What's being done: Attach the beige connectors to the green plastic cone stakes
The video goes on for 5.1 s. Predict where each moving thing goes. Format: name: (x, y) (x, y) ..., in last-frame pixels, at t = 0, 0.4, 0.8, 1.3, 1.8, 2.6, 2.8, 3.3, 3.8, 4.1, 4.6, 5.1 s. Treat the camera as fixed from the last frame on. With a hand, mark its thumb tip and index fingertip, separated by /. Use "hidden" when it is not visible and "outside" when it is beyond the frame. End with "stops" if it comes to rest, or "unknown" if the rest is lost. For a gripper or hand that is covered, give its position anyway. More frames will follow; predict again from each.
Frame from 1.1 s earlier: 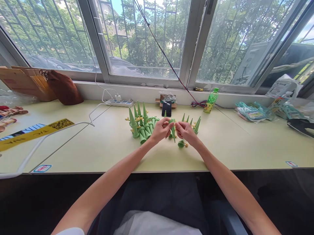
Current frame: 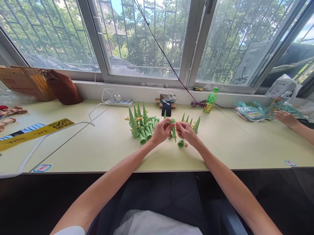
green cone stake: (173, 129) (173, 129) (171, 129) (169, 128) (168, 130) (169, 131) (169, 131) (166, 127) (165, 130) (164, 130) (164, 132) (164, 134)
left hand: (177, 125)/(173, 126) (174, 123)/(172, 126) (174, 122)/(173, 124) (173, 121)/(171, 123) (174, 122)/(175, 126) (175, 123)/(175, 127) (175, 123)/(176, 127) (170, 118)/(170, 120) (168, 123)/(169, 123) (167, 125)/(167, 126) (165, 126)/(166, 127) (169, 123)/(169, 125)
right hand: (176, 122)/(180, 130) (175, 125)/(179, 131) (174, 124)/(178, 132) (175, 123)/(176, 126) (173, 126)/(171, 125) (172, 127)/(176, 130) (172, 126)/(176, 130) (176, 123)/(177, 120) (174, 128)/(174, 129) (177, 128)/(174, 128) (179, 130)/(173, 128) (179, 131)/(173, 129)

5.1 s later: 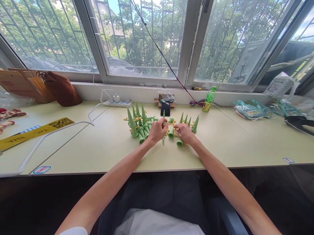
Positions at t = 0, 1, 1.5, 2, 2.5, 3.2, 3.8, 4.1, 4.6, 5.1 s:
left hand: (168, 123)/(168, 125) (167, 128)/(167, 126) (165, 130)/(168, 127) (166, 127)/(170, 125) (166, 126)/(170, 125) (169, 127)/(172, 126) (171, 129)/(172, 126) stops
right hand: (178, 130)/(173, 129) (176, 127)/(174, 129) (174, 126)/(173, 128) (175, 126)/(172, 126) (175, 125)/(172, 127) (173, 126)/(171, 126) stops

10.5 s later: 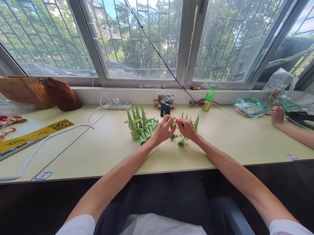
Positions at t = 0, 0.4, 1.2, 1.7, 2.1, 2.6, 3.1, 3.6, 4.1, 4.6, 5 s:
green cone stake: (172, 125) (171, 122) (175, 121) (192, 111) (195, 111) (196, 112) (200, 115) (198, 119) (198, 119) stops
left hand: (175, 125)/(177, 120) (175, 124)/(173, 120) (172, 120)/(173, 123) (174, 124)/(174, 126) (174, 125)/(174, 128) (175, 126)/(174, 130) (175, 127)/(175, 131) (175, 127)/(174, 131) (169, 121)/(168, 125) (159, 120)/(161, 117) (166, 127)/(166, 131)
right hand: (177, 120)/(182, 127) (177, 119)/(181, 126) (173, 122)/(173, 123) (198, 110)/(196, 112) (201, 108)/(199, 111) (203, 106)/(201, 110) (203, 105)/(205, 113) (196, 112)/(201, 117) (199, 109)/(200, 112) (184, 116)/(183, 116) (176, 124)/(173, 123)

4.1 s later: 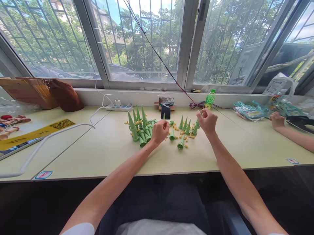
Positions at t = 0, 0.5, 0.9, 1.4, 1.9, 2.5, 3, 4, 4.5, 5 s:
green cone stake: (171, 123) (171, 123) (171, 123) (170, 124) (171, 125) (172, 125) (174, 124) (167, 120) (168, 119) (165, 118)
left hand: (169, 123)/(168, 127) (159, 122)/(161, 119) (166, 129)/(166, 133) (167, 129)/(167, 133) (171, 125)/(171, 128) (173, 128)/(174, 122) (174, 130)/(174, 126) (171, 124)/(167, 126) (171, 125)/(168, 126) (170, 122)/(166, 124)
right hand: (199, 112)/(200, 115) (184, 119)/(183, 119) (176, 126)/(173, 125) (175, 127)/(173, 126) (172, 129)/(171, 127) (173, 128)/(173, 131) (174, 123)/(177, 127) (170, 134)/(170, 133) (168, 135)/(167, 136) (171, 130)/(169, 130)

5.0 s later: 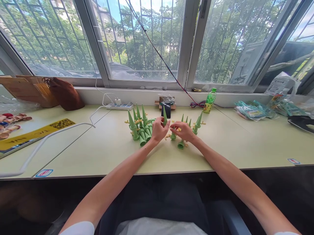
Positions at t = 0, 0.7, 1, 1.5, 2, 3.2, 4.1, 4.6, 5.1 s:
green cone stake: (165, 117) (169, 120) (172, 123) (175, 125) (174, 125) (170, 120) (158, 134) (162, 134) (169, 135)
green cone stake: (174, 134) (183, 111) (183, 115) (182, 115) (182, 111) stops
pile of green cone stakes: (146, 133) (146, 133) (146, 133) (146, 133) (146, 133) (146, 133) (148, 130) (154, 130) (156, 130)
left hand: (170, 121)/(166, 123) (172, 124)/(168, 127) (175, 128)/(171, 130) (177, 131)/(171, 132) (177, 130)/(172, 131) (173, 123)/(171, 124) (155, 138)/(156, 140) (161, 137)/(159, 140) (166, 139)/(166, 141)
right hand: (171, 129)/(170, 129) (183, 105)/(178, 107) (183, 110)/(179, 112) (183, 111)/(180, 115) (181, 107)/(178, 101) (170, 127)/(168, 125) (152, 122)/(149, 121) (161, 126)/(155, 126) (161, 119)/(161, 119)

